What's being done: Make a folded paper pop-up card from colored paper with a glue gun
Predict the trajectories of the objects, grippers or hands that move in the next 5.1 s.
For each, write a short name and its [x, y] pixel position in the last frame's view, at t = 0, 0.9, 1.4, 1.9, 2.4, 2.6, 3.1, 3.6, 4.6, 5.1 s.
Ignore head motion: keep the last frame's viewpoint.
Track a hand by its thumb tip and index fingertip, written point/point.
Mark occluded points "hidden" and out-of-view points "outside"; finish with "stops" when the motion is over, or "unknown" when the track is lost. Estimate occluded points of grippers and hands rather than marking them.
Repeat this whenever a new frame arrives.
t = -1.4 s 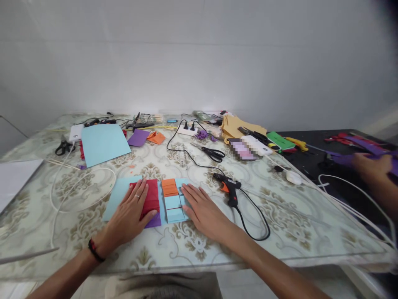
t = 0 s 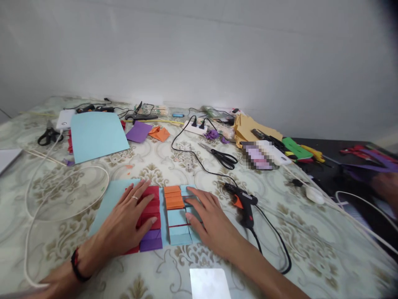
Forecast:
left hand: [152, 214]/[155, 196] [146, 204]/[149, 200] [140, 192]/[149, 195] [152, 187]/[166, 195] [173, 223]/[178, 199] [172, 221]/[181, 206] [174, 222]/[180, 199] [181, 234]/[182, 199] [169, 225]/[183, 218] [176, 230]/[182, 215]
right hand: [188, 212]/[183, 203] [188, 201]/[184, 193] [190, 192]/[184, 193] [187, 186]/[183, 186] [184, 205]/[179, 191] [186, 209]/[180, 195] [187, 211]/[179, 195] [185, 216]/[179, 194] [200, 228]/[189, 209] [197, 228]/[187, 208]

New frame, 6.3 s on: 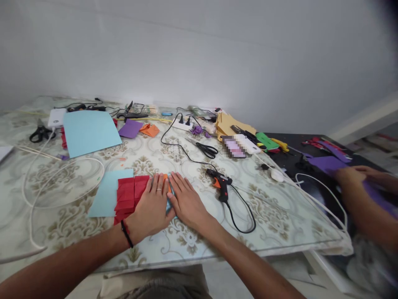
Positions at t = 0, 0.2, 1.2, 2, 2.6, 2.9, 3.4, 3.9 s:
left hand: [173, 204]/[167, 179] [172, 205]/[168, 180] [124, 198]/[129, 199] [124, 211]/[133, 206] [131, 196]/[139, 178] [141, 199]/[139, 180] [142, 198]/[138, 179] [136, 197]/[135, 176]
right hand: [167, 193]/[167, 177] [167, 194]/[167, 177] [144, 199]/[141, 194] [137, 220]/[139, 197] [141, 194]/[135, 184] [142, 199]/[138, 183] [140, 204]/[138, 183] [135, 206]/[137, 184]

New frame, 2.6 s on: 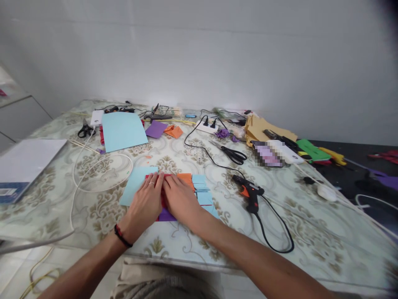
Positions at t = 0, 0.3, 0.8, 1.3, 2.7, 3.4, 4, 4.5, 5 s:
left hand: [156, 191]/[163, 175] [165, 195]/[163, 177] [166, 194]/[162, 176] [161, 192]/[161, 172] [162, 201]/[162, 180] [167, 193]/[172, 182] [171, 195]/[174, 180] stops
right hand: [165, 190]/[159, 180] [166, 195]/[162, 180] [164, 199]/[163, 180] [159, 200]/[161, 180] [160, 201]/[161, 179] [192, 191]/[188, 175] [192, 194]/[186, 175] [184, 197]/[183, 179] [184, 198]/[182, 180]

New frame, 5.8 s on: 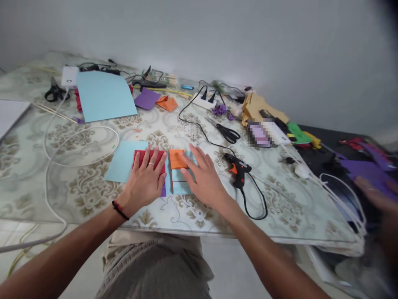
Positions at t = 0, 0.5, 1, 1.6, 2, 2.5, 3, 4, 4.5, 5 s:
light blue card with colored folded pockets: [168, 172] [169, 172] [164, 171] [144, 171] [130, 171] [126, 174] [166, 162] [180, 162] [181, 164] [173, 156]
left hand: [163, 172]/[166, 154] [170, 176]/[173, 161] [163, 173]/[165, 157] [143, 181]/[147, 168] [114, 182]/[120, 159] [95, 170]/[92, 165] unknown
right hand: [184, 169]/[181, 155] [192, 158]/[193, 160] [173, 151]/[172, 150] [147, 177]/[144, 154] [134, 182]/[131, 160] [124, 188]/[122, 162] [156, 171]/[164, 153] [179, 166]/[175, 162] [178, 164]/[177, 161] [172, 166]/[170, 160]

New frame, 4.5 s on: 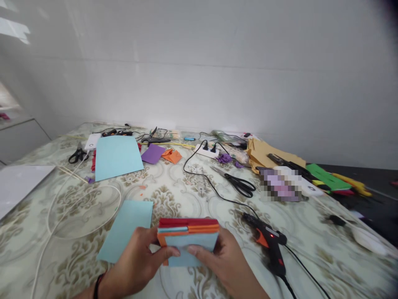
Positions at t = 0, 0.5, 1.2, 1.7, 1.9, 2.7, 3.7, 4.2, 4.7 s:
light blue card with colored folded pockets: [188, 239] [179, 226] [183, 222] [181, 223] [182, 227] [173, 221] [173, 243] [178, 225] [171, 253]
orange paper piece: [172, 156] [172, 156] [172, 156] [172, 156] [172, 156] [172, 156] [172, 156] [168, 152] [164, 173]
left hand: [179, 248]/[176, 253] [175, 238]/[175, 238] [165, 231]/[161, 221] [166, 226]/[165, 220] [169, 230]/[168, 221] [164, 220]/[156, 212] [170, 245]/[166, 203] [165, 237]/[169, 212] [151, 199]/[150, 180]
right hand: [185, 244]/[183, 235] [178, 245]/[176, 231] [201, 219]/[202, 212] [190, 228]/[190, 219] [192, 228]/[191, 227] [189, 226]/[187, 222] [186, 167]/[184, 162] [166, 153]/[171, 150] [170, 180]/[169, 181]

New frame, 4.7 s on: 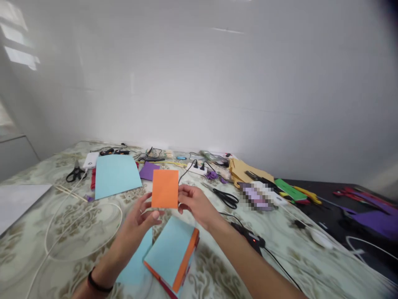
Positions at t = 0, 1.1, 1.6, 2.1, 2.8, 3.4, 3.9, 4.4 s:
light blue card with colored folded pockets: [172, 252] [172, 252] [172, 252] [172, 252] [181, 256] [179, 246] [194, 245] [188, 249]
orange paper piece: [165, 189] [180, 229] [181, 232] [196, 256] [192, 266] [199, 248] [199, 256] [195, 251]
left hand: [159, 210]/[154, 195] [178, 228]/[177, 228] [170, 228]/[176, 227] [185, 247]/[184, 243] [183, 256]/[168, 205] [169, 258]/[171, 246] [181, 247]/[195, 256] [178, 269]/[174, 257]
right hand: [173, 194]/[171, 195] [193, 225]/[189, 224] [193, 227]/[191, 227] [199, 254]/[201, 248] [194, 263]/[193, 255] [199, 249]/[202, 228] [194, 262]/[189, 241] [192, 253]/[192, 245]

